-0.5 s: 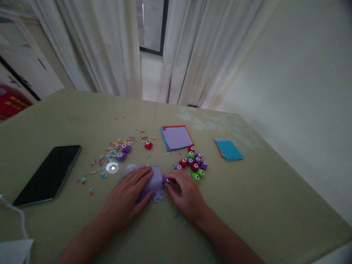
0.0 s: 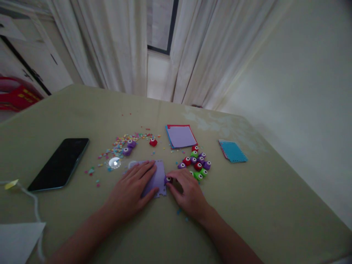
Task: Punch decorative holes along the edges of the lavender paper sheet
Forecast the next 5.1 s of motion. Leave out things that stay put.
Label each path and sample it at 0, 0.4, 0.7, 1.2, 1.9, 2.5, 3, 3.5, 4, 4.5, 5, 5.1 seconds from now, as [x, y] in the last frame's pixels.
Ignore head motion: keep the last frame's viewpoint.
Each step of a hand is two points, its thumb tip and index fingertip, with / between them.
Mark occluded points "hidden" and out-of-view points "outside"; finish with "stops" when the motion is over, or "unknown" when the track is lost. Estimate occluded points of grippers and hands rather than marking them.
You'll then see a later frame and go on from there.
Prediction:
left hand: [156, 188]/[158, 166] [156, 187]/[158, 166] [157, 189]/[159, 167] [157, 189]/[160, 167] [164, 174]/[169, 161] [187, 165]/[192, 164] [158, 174]/[162, 163] [159, 174]/[162, 163] [162, 168]/[166, 160] [182, 161]/[188, 157] [154, 190]/[161, 171] [155, 190]/[161, 170]
right hand: [168, 183]/[165, 178] [167, 183]/[165, 178] [169, 184]/[163, 178] [169, 184]/[162, 179] [170, 185]/[162, 181] [168, 186]/[162, 178] [168, 184]/[162, 184] stops

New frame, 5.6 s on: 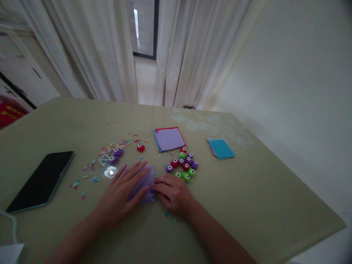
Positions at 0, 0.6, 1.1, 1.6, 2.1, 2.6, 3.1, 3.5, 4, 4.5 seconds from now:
purple craft punch: [152, 188] hidden hidden hidden [171, 175] hidden hidden hidden hidden hidden
purple craft punch: [113, 160] [113, 160] [113, 160] [113, 160] [130, 162] [153, 179] [156, 178] [156, 179] [154, 179] [152, 181]
lavender paper sheet with punched edges: [136, 186] [136, 186] [136, 186] [136, 186] [133, 193] [133, 183] stops
left hand: [146, 187]/[152, 170] [174, 176]/[185, 181] [158, 177]/[166, 169] [142, 192]/[145, 173] [145, 204]/[149, 181] [143, 193]/[143, 173] [142, 197]/[143, 173] stops
right hand: [158, 190]/[150, 189] [155, 197]/[150, 190] [156, 192]/[156, 188] [151, 173]/[147, 172] [132, 160]/[129, 162] [154, 182]/[152, 176] [157, 181]/[154, 176] [157, 181]/[153, 175] [156, 182]/[153, 175] [153, 184]/[150, 177]

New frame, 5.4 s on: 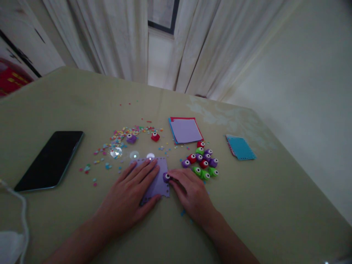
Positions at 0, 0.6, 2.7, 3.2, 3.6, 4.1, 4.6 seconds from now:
purple craft punch: [167, 177] [166, 178] hidden hidden [181, 166] [183, 166] hidden
purple craft punch: [131, 139] [131, 139] [131, 139] [131, 139] [131, 139] [130, 139] [172, 167]
lavender paper sheet with punched edges: [150, 177] [150, 177] [150, 177] [150, 177] [145, 181] [144, 189] [143, 185]
left hand: [158, 195]/[162, 167] [157, 196]/[161, 168] [205, 170]/[202, 184] [165, 170]/[169, 161] [152, 184]/[156, 165] [154, 197]/[157, 172] [152, 196]/[155, 171]
right hand: [171, 181]/[165, 175] [171, 182]/[165, 176] [170, 184]/[164, 173] [167, 184]/[161, 176] [180, 170]/[176, 166] [130, 142]/[128, 136] [174, 171]/[169, 165]

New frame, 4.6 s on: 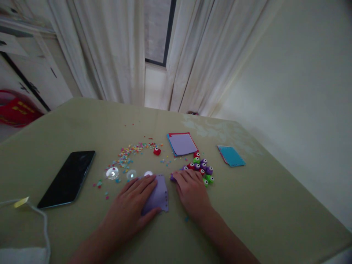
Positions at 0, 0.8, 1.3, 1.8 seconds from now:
purple craft punch: [173, 177] [171, 185] stops
right hand: [175, 180]/[170, 175] [174, 187]/[170, 181] [174, 188]/[170, 182] [171, 187]/[167, 181]

